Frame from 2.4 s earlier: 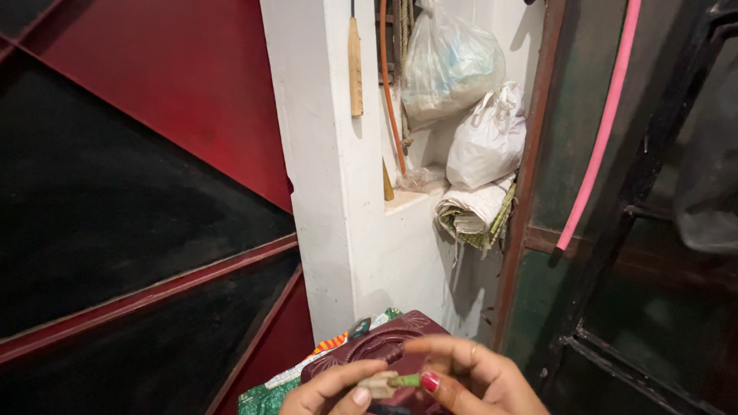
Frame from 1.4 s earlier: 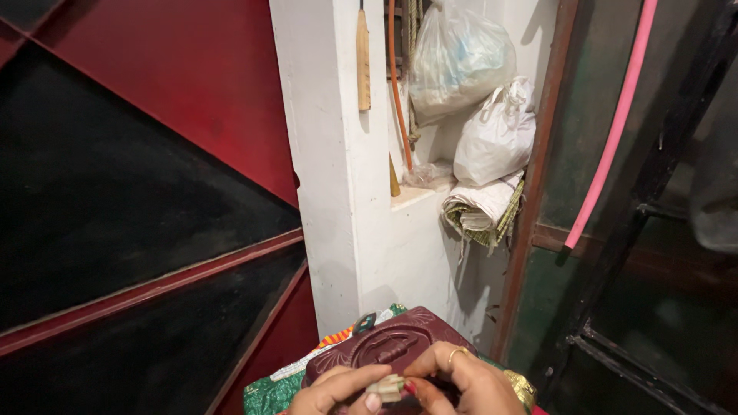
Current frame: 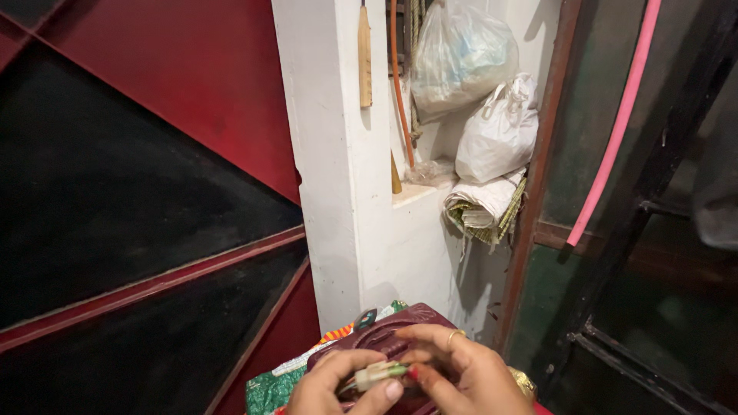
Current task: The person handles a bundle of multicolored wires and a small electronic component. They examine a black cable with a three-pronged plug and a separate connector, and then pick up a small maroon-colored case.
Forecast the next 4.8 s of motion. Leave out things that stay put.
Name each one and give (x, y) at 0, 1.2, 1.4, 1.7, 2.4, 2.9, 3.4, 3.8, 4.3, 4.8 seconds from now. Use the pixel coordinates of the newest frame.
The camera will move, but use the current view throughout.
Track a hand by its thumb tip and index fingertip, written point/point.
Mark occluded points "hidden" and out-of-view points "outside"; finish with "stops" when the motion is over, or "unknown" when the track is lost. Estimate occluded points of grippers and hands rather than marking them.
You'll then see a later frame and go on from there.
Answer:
black cable with white connectors and metal switch: (376, 376) (379, 370) (383, 375) (381, 368) (391, 377) (400, 386) (403, 391) (403, 395) (406, 407) (404, 406)
left hand: (393, 383)/(381, 366) (382, 382)/(381, 354) (381, 389)/(385, 357) (379, 386)/(378, 348) (383, 388)/(387, 359) (391, 397)/(392, 367) (392, 400)/(392, 374) (391, 402)/(394, 375) outside/(399, 393) (385, 409)/(396, 391)
right hand: (418, 372)/(404, 331) (423, 382)/(413, 363) (419, 387)/(422, 374) (421, 376)/(423, 357) (434, 384)/(431, 356) (436, 395)/(429, 367) (433, 397)/(424, 370) (433, 401)/(426, 375) (443, 408)/(432, 379) (437, 405)/(429, 379)

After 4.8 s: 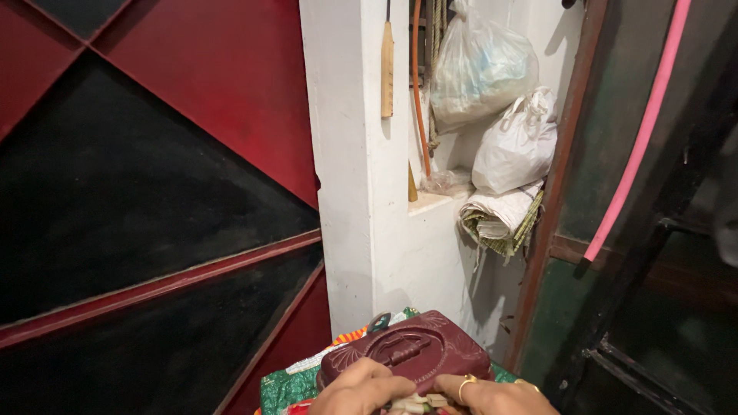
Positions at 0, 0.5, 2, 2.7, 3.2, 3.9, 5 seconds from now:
black cable with white connectors and metal switch: (414, 405) (410, 383) (429, 384) (419, 381) (430, 358) (482, 332) (432, 370)
left hand: (396, 406)/(407, 390) (397, 393)/(399, 364) (415, 389)/(414, 367) (410, 389)/(412, 363) (409, 378)/(401, 340) (463, 413)/(465, 400) (465, 413)/(448, 410)
right hand: (446, 405)/(438, 381) (443, 390)/(427, 370) (456, 385)/(436, 367) (452, 377)/(431, 361) (466, 352)/(447, 354) (526, 323)/(492, 317) (479, 390)/(443, 366)

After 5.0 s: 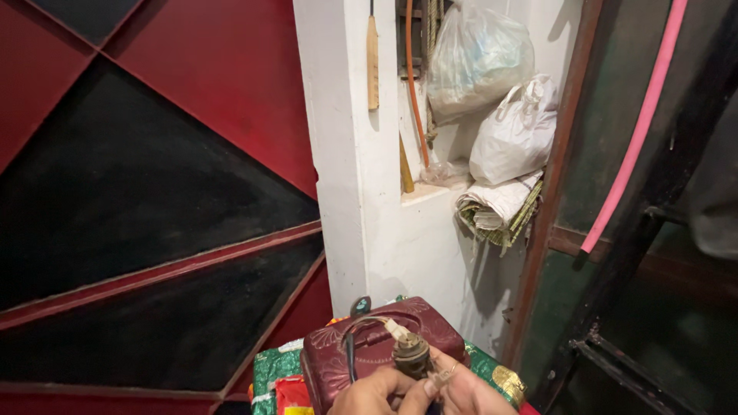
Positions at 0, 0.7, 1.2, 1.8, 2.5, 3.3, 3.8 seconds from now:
black cable with white connectors and metal switch: (398, 349) (418, 369) (422, 376) (424, 359) (405, 314) (418, 317) (461, 351)
left hand: (425, 390)/(411, 387) (396, 355)/(393, 341) (433, 374)/(405, 379) (415, 359)/(409, 352) (364, 325)/(380, 319) (379, 326)/(388, 304) (432, 323)/(447, 306)
right hand: (438, 369)/(410, 347) (440, 387)/(425, 366) (451, 403)/(425, 377) (436, 361)/(414, 358) (430, 308)/(414, 326) (415, 320)/(419, 317) (472, 322)/(474, 334)

